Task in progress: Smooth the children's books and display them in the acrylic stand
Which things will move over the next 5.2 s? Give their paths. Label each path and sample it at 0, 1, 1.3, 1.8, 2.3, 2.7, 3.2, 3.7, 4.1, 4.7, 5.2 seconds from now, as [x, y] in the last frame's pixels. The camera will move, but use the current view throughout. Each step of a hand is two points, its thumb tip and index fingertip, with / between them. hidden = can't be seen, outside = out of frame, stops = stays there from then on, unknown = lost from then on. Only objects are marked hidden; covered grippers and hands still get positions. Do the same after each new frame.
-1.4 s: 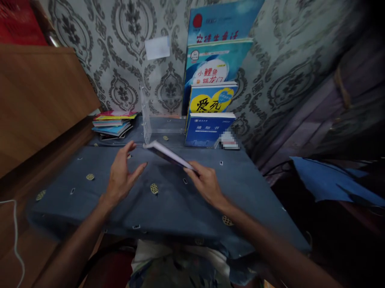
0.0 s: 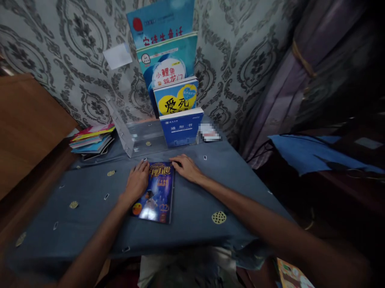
dark blue children's book with gold title: [155, 192] [144, 188] [145, 188] [145, 188] [148, 190] [148, 189] [152, 178] stops
left hand: [146, 171]/[151, 164] [167, 181]/[165, 176] [166, 179]/[166, 177] [166, 179]/[166, 177] [159, 190]/[163, 182] [134, 217]/[142, 199] [156, 204]/[159, 191] [153, 201]/[159, 192] [155, 204]/[159, 193] unknown
right hand: [173, 163]/[167, 161] [174, 161]/[169, 163] [175, 159]/[169, 159] [174, 159]/[168, 159] [172, 166]/[169, 171] [172, 166]/[167, 167] [167, 172]/[162, 170] [162, 181]/[165, 189] [161, 191]/[164, 197] [172, 213]/[161, 207] [172, 212]/[163, 207]

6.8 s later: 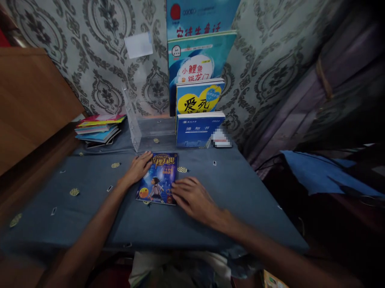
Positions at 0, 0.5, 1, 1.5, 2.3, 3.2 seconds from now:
left hand: [152, 162]/[154, 155] [151, 162]/[154, 155] [141, 188]/[148, 180] [150, 211]/[160, 202] [158, 190]/[165, 183] [154, 165]/[154, 166]
right hand: [172, 194]/[167, 189] [167, 167]/[166, 156] [167, 167]/[166, 156] [167, 167]/[166, 156] [165, 186]/[164, 170] [174, 180]/[176, 165]

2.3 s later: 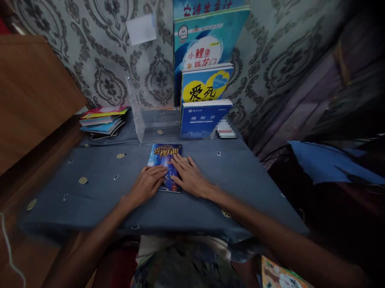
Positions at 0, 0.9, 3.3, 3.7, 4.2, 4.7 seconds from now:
dark blue children's book with gold title: [165, 166] [169, 169] [173, 151] [178, 152] [180, 151] [175, 151]
left hand: [163, 178]/[170, 172] [159, 155]/[158, 156] unknown
right hand: [170, 175]/[168, 160] [179, 169]/[180, 155] [195, 160]/[188, 153] stops

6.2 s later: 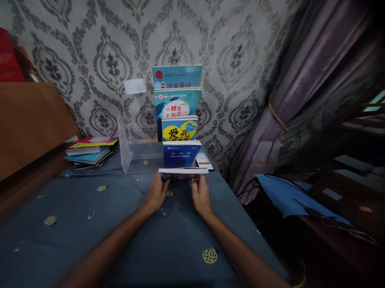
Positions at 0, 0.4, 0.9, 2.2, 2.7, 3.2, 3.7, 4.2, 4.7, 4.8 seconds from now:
dark blue children's book with gold title: [182, 174] [181, 172] [179, 167] [183, 151] [184, 149] [183, 150] [181, 152] [180, 154] stops
left hand: [167, 180]/[167, 174] [167, 177]/[167, 170] [168, 173]/[166, 167] [171, 156]/[171, 153] [171, 153]/[171, 151] [170, 154]/[170, 154] [168, 155]/[168, 155] [167, 157]/[166, 154] stops
right hand: [193, 178]/[191, 170] [192, 176]/[191, 167] [191, 172]/[189, 165] [197, 153]/[193, 149] [196, 152]/[192, 147] [195, 154]/[191, 148] [194, 155]/[192, 150] [194, 157]/[191, 150] stops

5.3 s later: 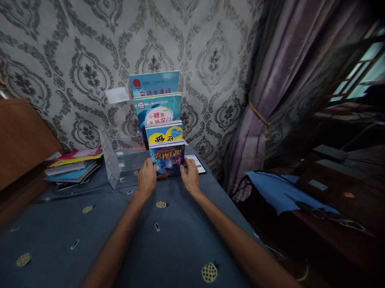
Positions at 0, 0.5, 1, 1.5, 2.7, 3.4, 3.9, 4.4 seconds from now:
right hand: [182, 165]/[180, 155] [181, 163]/[181, 152] [182, 165]/[181, 152] [182, 163]/[180, 153] [184, 159]/[181, 153] [186, 163]/[182, 157] [191, 159]/[185, 157] [190, 160]/[184, 158]

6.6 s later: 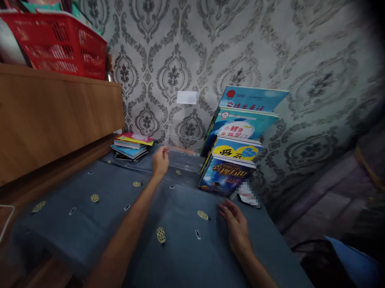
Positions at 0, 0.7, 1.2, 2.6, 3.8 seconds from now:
thin pink book: [136, 137] [137, 136] hidden [125, 180] [172, 226]
left hand: [164, 153]/[169, 150] [150, 142]/[148, 142] unknown
right hand: [224, 205]/[224, 200] [189, 209]/[183, 208] [189, 207]/[183, 209] [186, 209]/[179, 209] [189, 216]/[181, 213]

